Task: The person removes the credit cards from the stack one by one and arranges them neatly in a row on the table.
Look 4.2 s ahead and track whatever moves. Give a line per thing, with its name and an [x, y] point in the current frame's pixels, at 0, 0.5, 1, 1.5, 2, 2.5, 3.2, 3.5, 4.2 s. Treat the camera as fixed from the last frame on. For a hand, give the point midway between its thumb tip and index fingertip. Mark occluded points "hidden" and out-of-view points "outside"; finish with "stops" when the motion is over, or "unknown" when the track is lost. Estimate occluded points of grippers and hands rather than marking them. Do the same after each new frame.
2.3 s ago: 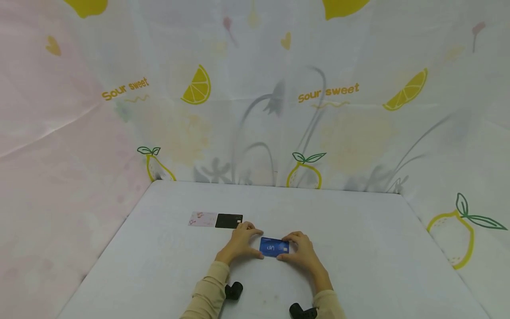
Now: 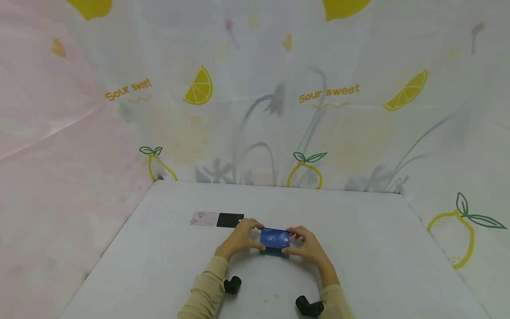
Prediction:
dark blue credit card: [275, 237] [271, 226] [268, 219] [264, 219] [262, 221] stops
left hand: [261, 240] [257, 227] [254, 220] [251, 221] [248, 223] [245, 223] stops
right hand: [280, 242] [276, 229] [272, 222] [269, 222] [265, 224] stops

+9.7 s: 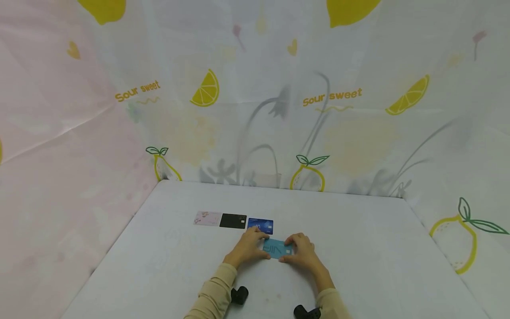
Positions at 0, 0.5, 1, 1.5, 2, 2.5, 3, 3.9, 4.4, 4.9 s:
teal VIP card: [277, 249] [278, 248] [279, 248] [281, 242] [285, 234] [287, 227] [287, 223] [288, 228] stops
left hand: [266, 249] [266, 249] [266, 249] [267, 244] [271, 236] [273, 228] [274, 224] [275, 229] stops
right hand: [279, 253] [279, 252] [280, 251] [282, 245] [289, 238] [290, 230] [290, 227] [292, 230] stops

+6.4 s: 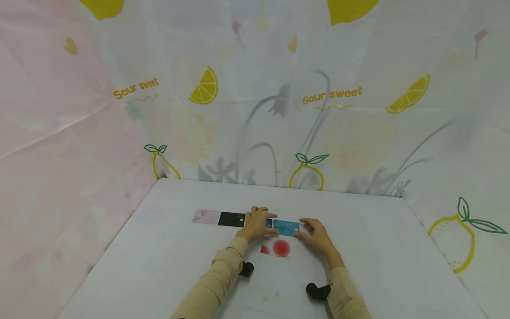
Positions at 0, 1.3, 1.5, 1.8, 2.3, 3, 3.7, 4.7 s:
white card with red circle: [276, 247] [276, 247] [276, 247] [276, 247] [277, 247] [276, 246] [278, 244] [298, 232]
left hand: [274, 226] [264, 240] [263, 243] [263, 250] [263, 250] [263, 247] [264, 245] [284, 233]
right hand: [294, 228] [289, 246] [286, 248] [281, 253] [280, 253] [281, 250] [281, 248] [303, 235]

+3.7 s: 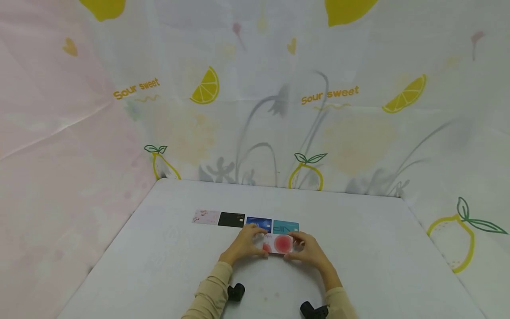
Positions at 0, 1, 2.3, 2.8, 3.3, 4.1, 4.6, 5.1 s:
white card with red circle: [278, 244] [298, 232] [312, 223] [316, 225] [316, 228] stops
left hand: [264, 245] [284, 233] [298, 223] [302, 225] stops
right hand: [281, 248] [303, 235] [317, 227] [320, 228] [320, 231] stops

